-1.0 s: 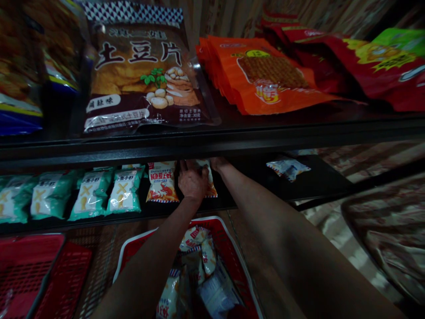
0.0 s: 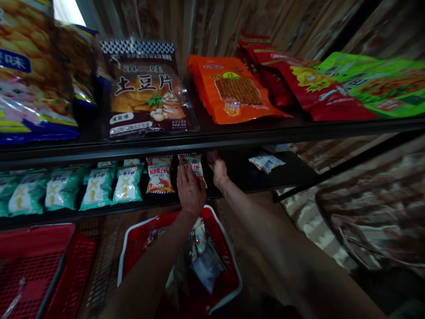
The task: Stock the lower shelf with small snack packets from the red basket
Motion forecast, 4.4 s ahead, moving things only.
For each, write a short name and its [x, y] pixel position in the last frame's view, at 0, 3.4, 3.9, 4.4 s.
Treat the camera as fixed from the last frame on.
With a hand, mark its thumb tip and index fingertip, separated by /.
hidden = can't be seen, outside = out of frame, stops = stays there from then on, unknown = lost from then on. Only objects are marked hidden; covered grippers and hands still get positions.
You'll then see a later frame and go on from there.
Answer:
right hand: [213, 152]/[208, 154] [246, 263]/[236, 245] [243, 263]/[236, 249] [239, 264]/[231, 246]

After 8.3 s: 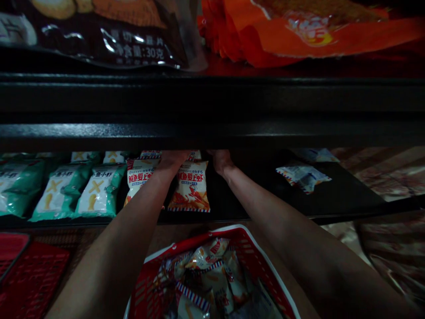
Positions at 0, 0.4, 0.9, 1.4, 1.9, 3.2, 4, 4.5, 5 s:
white and orange shrimp snack packet: hidden hidden hidden hidden hidden hidden [231, 317] outside hidden
white and orange shrimp snack packet: [139, 183] [139, 183] [139, 180] [141, 182] [141, 183] [133, 185] [134, 195] stops
left hand: [193, 138]/[187, 126] [139, 186]/[139, 165] [140, 190]/[127, 167] [144, 189]/[132, 165] [143, 184]/[130, 163] [141, 191]/[133, 169] unknown
right hand: [213, 136]/[205, 135] [222, 159]/[205, 151] [143, 168]/[156, 160] [145, 163]/[158, 157] [148, 153]/[147, 147] unknown

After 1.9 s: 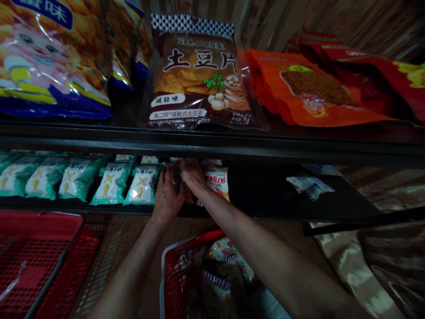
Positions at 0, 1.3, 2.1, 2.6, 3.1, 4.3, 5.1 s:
white and orange shrimp snack packet: hidden hidden [249, 294] outside outside outside outside

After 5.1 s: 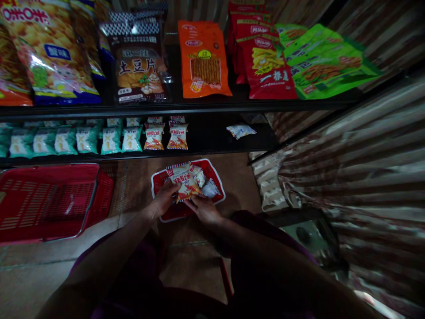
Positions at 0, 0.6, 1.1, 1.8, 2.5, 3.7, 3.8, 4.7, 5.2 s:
white and orange shrimp snack packet: [184, 183] [194, 187] [198, 183] [199, 177] [185, 162] [177, 168] [177, 168] [182, 166] [177, 165]
left hand: [180, 183]/[180, 179] [192, 191]/[190, 184] [193, 192]/[191, 182] [188, 185]/[186, 182] [179, 173]/[174, 174] [166, 161]/[168, 162] unknown
right hand: [189, 194]/[191, 197] [205, 170]/[204, 167] [207, 170]/[206, 171] [209, 162]/[210, 163] [196, 161]/[196, 159] [184, 180]/[187, 178] [184, 180]/[187, 179] [186, 180]/[189, 178] [197, 168]/[197, 171]

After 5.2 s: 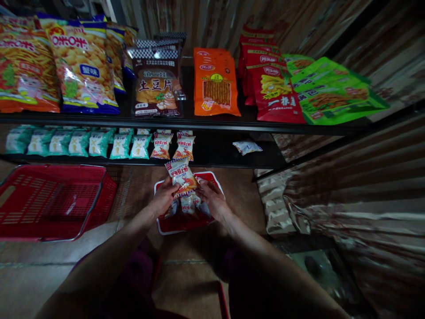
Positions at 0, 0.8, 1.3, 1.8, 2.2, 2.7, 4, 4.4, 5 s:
white and orange shrimp snack packet: [182, 177] [188, 179] [190, 176] [187, 172] [188, 172] [190, 174] [188, 175] [184, 179] [194, 198]
left hand: [182, 186]/[181, 177] [185, 190]/[184, 177] [186, 189]/[185, 178] [185, 185]/[183, 175] [185, 183]/[182, 172] [185, 182]/[183, 174] [173, 171]/[180, 174] [170, 171]/[178, 174] unknown
right hand: [201, 183]/[200, 185] [198, 184]/[199, 182] [200, 182]/[201, 180] [198, 185]/[200, 182] [200, 185]/[201, 180] [201, 186]/[204, 182] [198, 194]/[188, 193] [188, 204]/[182, 199] [202, 181]/[203, 180]

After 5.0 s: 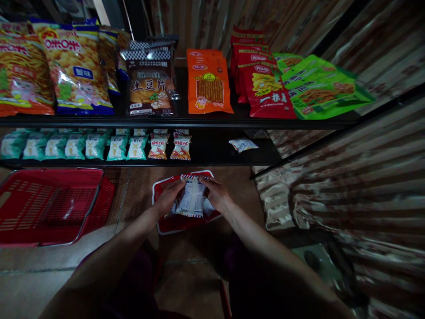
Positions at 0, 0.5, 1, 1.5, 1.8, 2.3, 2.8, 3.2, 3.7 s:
white and orange shrimp snack packet: [191, 196] [197, 189] [192, 186] [183, 177] [185, 175] [186, 177] stops
right hand: [199, 178]/[200, 178] [205, 172]/[208, 173] [202, 168]/[204, 170] [191, 182]/[193, 176] [195, 179]/[197, 173] [196, 177]/[197, 174] [197, 179]/[196, 171] [200, 185]/[190, 174] [194, 185]/[191, 171]

